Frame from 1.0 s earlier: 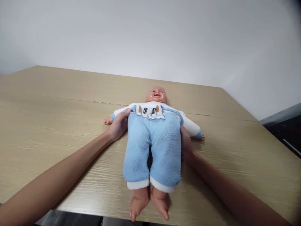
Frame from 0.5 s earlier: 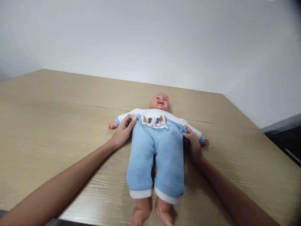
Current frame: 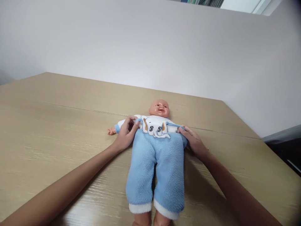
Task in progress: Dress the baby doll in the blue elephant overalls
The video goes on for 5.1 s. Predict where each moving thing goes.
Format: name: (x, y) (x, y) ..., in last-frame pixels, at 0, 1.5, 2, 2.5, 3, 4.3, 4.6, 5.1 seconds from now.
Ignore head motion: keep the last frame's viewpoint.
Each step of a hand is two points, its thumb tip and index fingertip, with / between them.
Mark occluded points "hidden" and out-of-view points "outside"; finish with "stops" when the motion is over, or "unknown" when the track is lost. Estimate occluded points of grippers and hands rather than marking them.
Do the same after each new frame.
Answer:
left hand: (140, 122)/(139, 123) (134, 136)/(134, 132) (129, 134)/(128, 131) (131, 119)/(129, 121) (133, 118)/(131, 121) unknown
right hand: (179, 128)/(177, 134) (144, 117)/(138, 111) (144, 120)/(134, 116) (139, 121)/(143, 126) (144, 127)/(147, 126) (156, 122)/(158, 121) (154, 121)/(157, 122) (155, 125)/(160, 124)

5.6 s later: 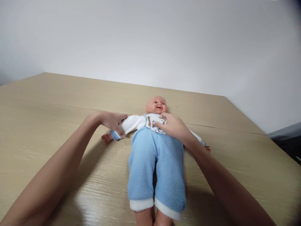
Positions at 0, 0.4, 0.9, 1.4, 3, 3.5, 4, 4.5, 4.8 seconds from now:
blue elephant overalls: (157, 156) (156, 157) (155, 158) (156, 160) (152, 160) stops
left hand: (122, 135)/(131, 124) (121, 132)/(125, 120) (177, 130)/(174, 124) (186, 133)/(185, 130) (170, 118)/(170, 117) (168, 117)/(168, 115) (169, 120)/(169, 115) (170, 121)/(170, 120) (172, 121)/(170, 120)
right hand: (153, 123)/(158, 121) (161, 123)/(169, 123) (200, 154)/(200, 143) (196, 127)/(198, 123) unknown

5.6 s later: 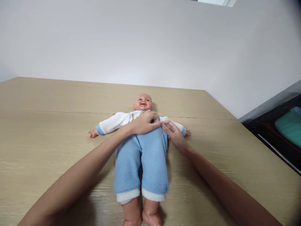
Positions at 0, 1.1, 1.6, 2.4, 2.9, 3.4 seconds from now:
blue elephant overalls: (142, 151) (142, 150) (142, 149) (138, 145) stops
left hand: (162, 123)/(156, 127) (125, 127)/(121, 133) (121, 134)/(121, 137) (121, 127)/(121, 127) (137, 119)/(137, 117) (162, 128)/(164, 118)
right hand: (162, 125)/(162, 127) (160, 130)/(160, 131) (164, 138)/(164, 138) (162, 133)/(163, 131) (172, 132)/(173, 122) (169, 133)/(177, 115)

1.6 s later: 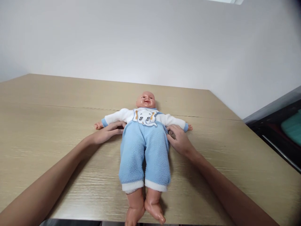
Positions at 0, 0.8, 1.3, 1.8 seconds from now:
left hand: (126, 129)/(125, 132) (125, 122)/(126, 123) (142, 115)/(141, 113) (165, 125)/(167, 115)
right hand: (167, 135)/(166, 135) (165, 129)/(166, 128) (175, 130)/(176, 120) (171, 130)/(180, 113)

